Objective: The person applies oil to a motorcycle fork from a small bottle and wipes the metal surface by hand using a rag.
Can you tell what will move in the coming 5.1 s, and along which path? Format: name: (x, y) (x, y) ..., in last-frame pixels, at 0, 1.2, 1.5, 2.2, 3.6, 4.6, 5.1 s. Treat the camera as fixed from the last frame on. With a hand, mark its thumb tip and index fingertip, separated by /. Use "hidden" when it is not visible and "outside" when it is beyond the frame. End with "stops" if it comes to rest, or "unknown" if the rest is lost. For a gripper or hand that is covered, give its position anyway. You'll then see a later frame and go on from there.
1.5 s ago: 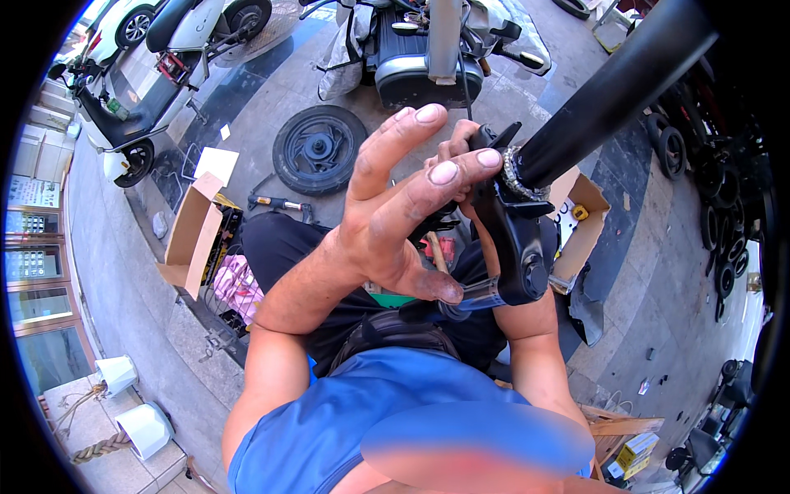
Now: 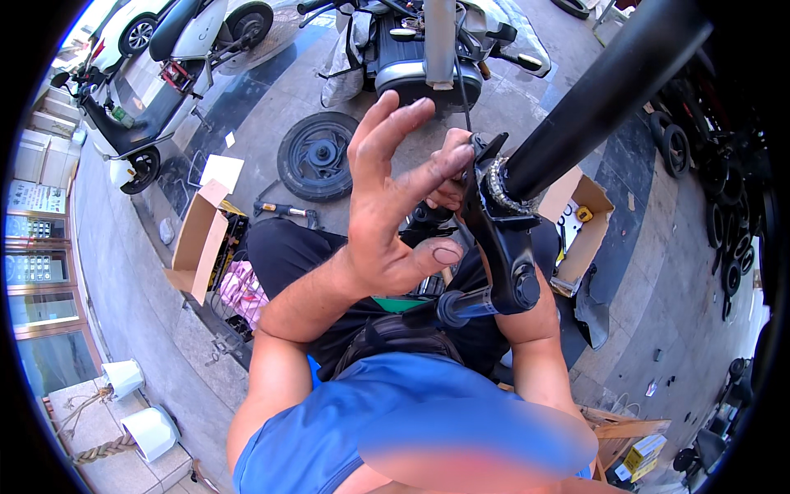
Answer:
black motorcycle front fork: (504, 210) (493, 219) (474, 213) (412, 194) (452, 196) (434, 135) (440, 122)
left hand: (460, 262)/(463, 151) (474, 299)/(474, 162) (487, 275)/(465, 123) (298, 148)/(306, 161) (403, 167)/(433, 180) (381, 98)/(409, 113) (382, 87)/(414, 98)
right hand: (493, 157)/(449, 167) (500, 158)/(432, 150) (510, 154)/(428, 133) (424, 212)/(430, 192) (465, 202)/(467, 199) (447, 141)/(449, 138) (455, 127)/(459, 131)

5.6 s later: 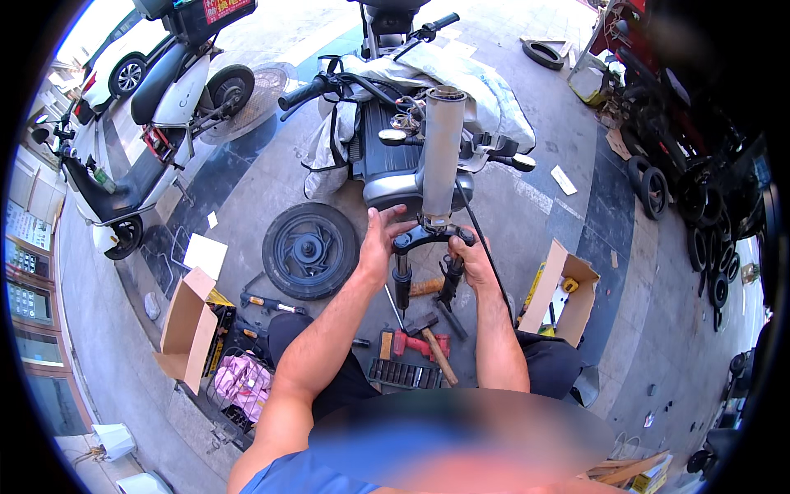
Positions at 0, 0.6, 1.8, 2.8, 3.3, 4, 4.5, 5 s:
black motorcycle front fork: (433, 237) (435, 226) (437, 220) (386, 207) (391, 198) (385, 207) (392, 206) (397, 214)
dark metal steering ring nut: hidden hidden hidden (550, 282) (550, 282) (546, 293) (566, 291) (596, 286)
left hand: (369, 208)/(404, 207) (429, 247)/(419, 215) (440, 239)/(425, 204) (371, 218)/(364, 227) (376, 209)/(368, 222) (372, 217)/(362, 233) (380, 219)/(371, 231) (390, 218)/(386, 225)
right hand: (448, 238)/(453, 241) (451, 231)/(455, 231) (449, 219)/(452, 204) (545, 298)/(548, 293) (545, 293)/(550, 294) (545, 299)/(543, 296) (537, 305)/(540, 303) (602, 294)/(595, 286)

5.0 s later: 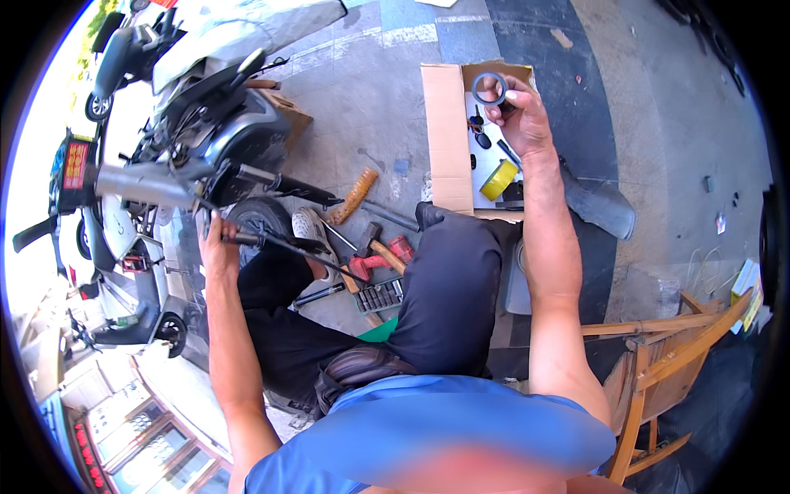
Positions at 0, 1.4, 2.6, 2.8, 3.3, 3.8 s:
black motorcycle front fork: (219, 201) (247, 185) stops
dark metal steering ring nut: (489, 89) (99, 91) hidden hidden hidden (94, 147)
left hand: (214, 210)/(217, 216) (247, 192)/(244, 174) stops
right hand: (511, 93)/(494, 88) (84, 91)/(91, 100) (89, 156)/(90, 151) (91, 151)/(90, 150) (91, 151)/(89, 154) (92, 148)/(93, 147)

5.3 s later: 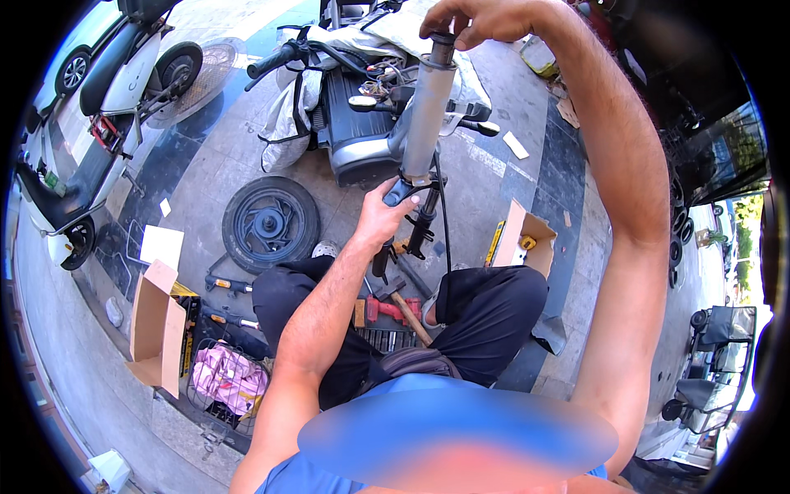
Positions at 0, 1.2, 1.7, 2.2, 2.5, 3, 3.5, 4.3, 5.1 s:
right hand: (461, 49)/(427, 34) (461, 48)/(430, 35) (463, 49)/(428, 35) (461, 48)/(430, 35) (446, 44)/(437, 35) (438, 41)/(441, 38) (447, 45)/(427, 32) (465, 47)/(427, 33) (461, 44)/(430, 26)

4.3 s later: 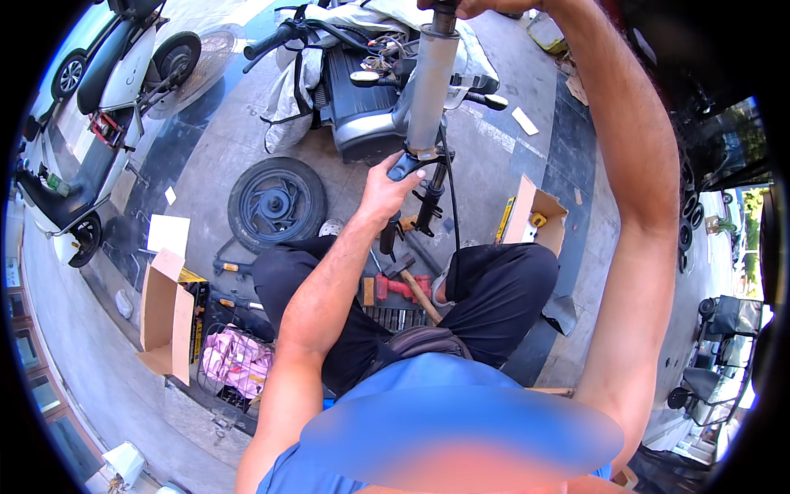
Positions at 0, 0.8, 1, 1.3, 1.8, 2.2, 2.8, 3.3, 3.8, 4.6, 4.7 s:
black motorcycle front fork: (417, 164) (420, 164) (415, 165) (415, 166) (412, 168) (413, 166) (412, 167) (410, 167) (410, 170) (411, 180) (413, 179)
left hand: (423, 173)/(409, 153) (425, 174)/(412, 155) (422, 173)/(409, 154) (423, 175)/(409, 157) (420, 175)/(406, 156) (420, 176)/(407, 160) (419, 177)/(403, 159) (418, 177)/(398, 159) (416, 181)/(400, 162) (417, 189)/(402, 169) (418, 189)/(406, 170)
right hand: (465, 16)/(424, 4) (461, 14)/outside (458, 14)/outside (454, 18)/outside (438, 15)/(432, 1) (450, 6)/outside (438, 17)/(418, 3) (439, 9)/outside (434, 17)/(424, 0) (448, 31)/(441, 11) (452, 31)/(441, 11)

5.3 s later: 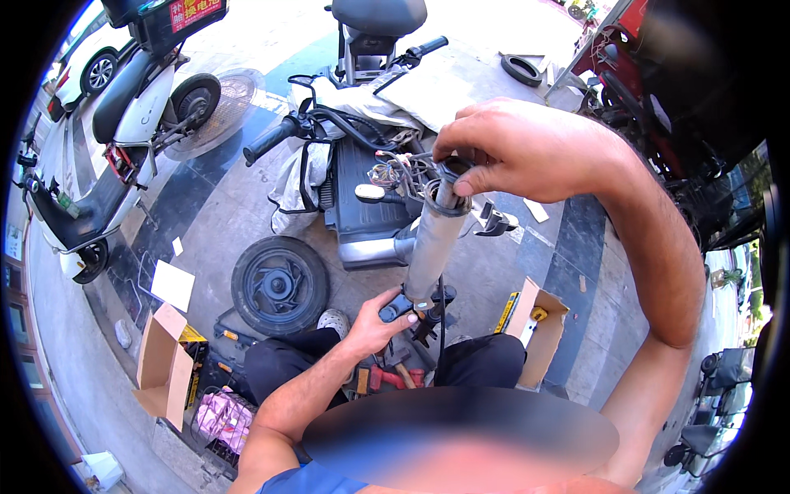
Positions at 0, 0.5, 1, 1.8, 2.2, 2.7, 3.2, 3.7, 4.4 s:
dark metal steering ring nut: (456, 168) (460, 166) (462, 167) (472, 162) (461, 165) (455, 169) (467, 167) (467, 164) (462, 162)
right hand: (463, 188)/(450, 150) (465, 183)/(454, 154) (479, 185)/(440, 161) (483, 185)/(443, 152) (476, 186)/(443, 151) (471, 195)/(436, 158) (462, 195)/(466, 164) (442, 183)/(479, 153) (432, 110)/(492, 144)

